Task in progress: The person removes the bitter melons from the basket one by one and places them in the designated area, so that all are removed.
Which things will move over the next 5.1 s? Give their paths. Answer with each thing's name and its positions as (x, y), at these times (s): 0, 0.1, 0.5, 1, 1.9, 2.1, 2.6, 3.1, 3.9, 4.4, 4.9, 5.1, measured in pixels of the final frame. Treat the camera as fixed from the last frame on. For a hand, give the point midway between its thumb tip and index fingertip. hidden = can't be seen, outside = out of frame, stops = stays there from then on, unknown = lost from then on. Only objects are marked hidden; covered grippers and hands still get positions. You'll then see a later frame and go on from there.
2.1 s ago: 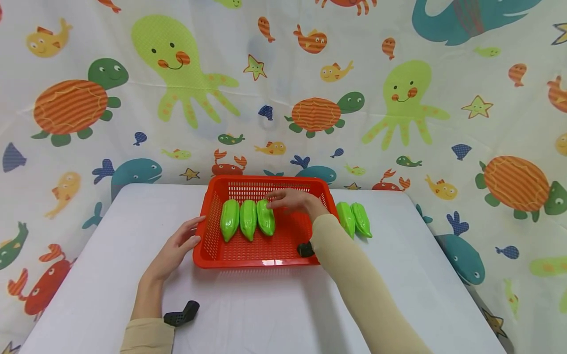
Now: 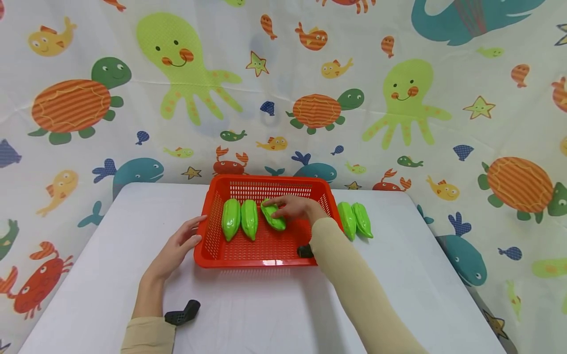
green toy bitter melon: (274, 216) (274, 216) (275, 215) (270, 206) (285, 187) (293, 185) (322, 179) (358, 181) (378, 202) (378, 213) stops
right hand: (261, 212) (262, 213) (263, 211) (258, 201) (273, 184) (283, 178) (315, 172) (353, 173) (374, 195) (373, 206) (372, 210) (371, 212)

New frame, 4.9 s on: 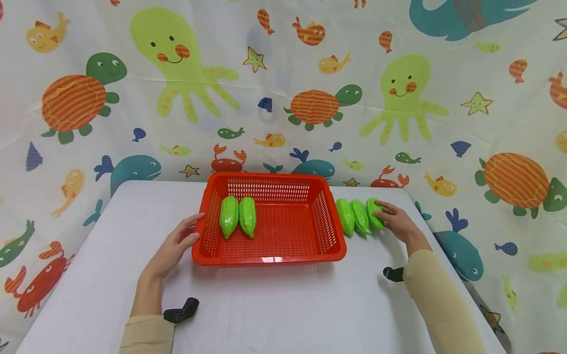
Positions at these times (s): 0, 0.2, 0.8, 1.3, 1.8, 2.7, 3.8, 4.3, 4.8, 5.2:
right hand: (370, 207) (370, 209) (368, 211) (367, 212) (369, 211) (373, 196) (350, 167) (334, 163) (319, 163) (304, 162)

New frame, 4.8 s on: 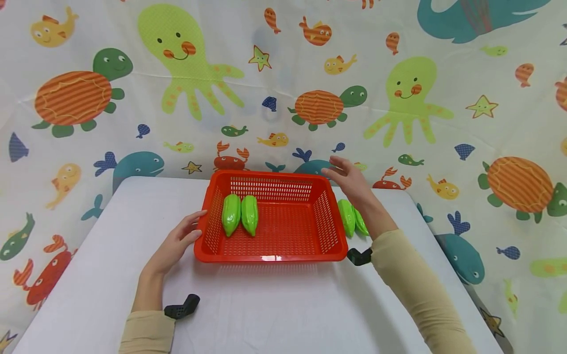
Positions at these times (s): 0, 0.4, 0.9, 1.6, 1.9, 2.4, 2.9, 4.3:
right hand: (322, 163) (308, 162) (294, 156) (279, 157) (268, 162) (258, 170) (253, 173) (245, 198)

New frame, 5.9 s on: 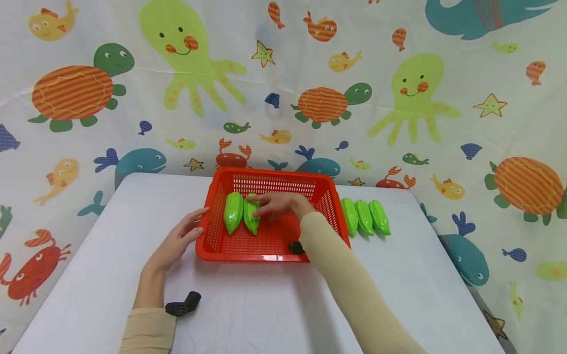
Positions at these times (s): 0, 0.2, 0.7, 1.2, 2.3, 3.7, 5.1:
green toy bitter melon: (252, 214) (252, 215) (262, 215) (264, 213) (267, 201) (286, 187) (358, 208)
right hand: (243, 209) (244, 209) (249, 210) (251, 208) (252, 196) (276, 172) (354, 196)

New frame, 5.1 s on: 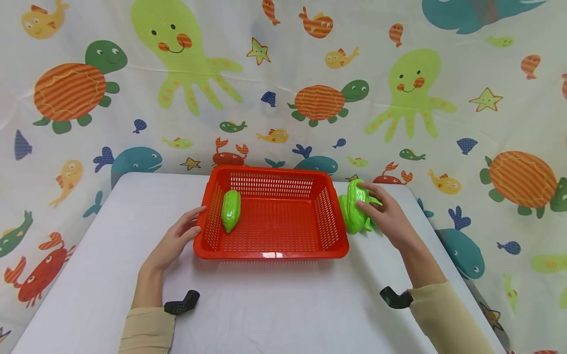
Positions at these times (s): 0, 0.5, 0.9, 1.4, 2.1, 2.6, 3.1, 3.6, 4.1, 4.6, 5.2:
green toy bitter melon: (357, 206) (364, 227) (364, 241) (361, 255) (361, 257) (360, 256) (362, 256) (360, 255) (359, 251) stops
right hand: (353, 194) (358, 215) (356, 229) (352, 245) (349, 246) (349, 245) (350, 244) (351, 243) (354, 241) (362, 229) (370, 207)

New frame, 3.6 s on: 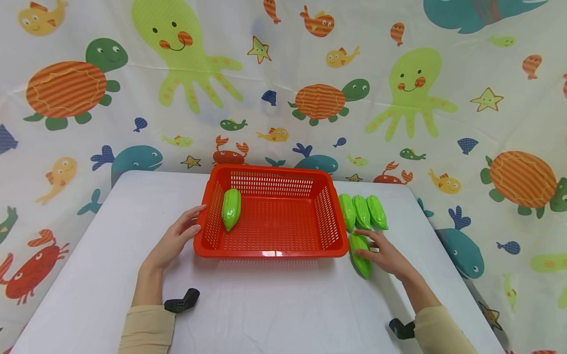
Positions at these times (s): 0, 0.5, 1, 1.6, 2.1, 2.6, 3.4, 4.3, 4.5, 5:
right hand: (351, 242) (354, 240) (361, 229) (370, 207) (368, 194) (363, 180) (354, 157) (306, 149) (295, 152) (278, 158)

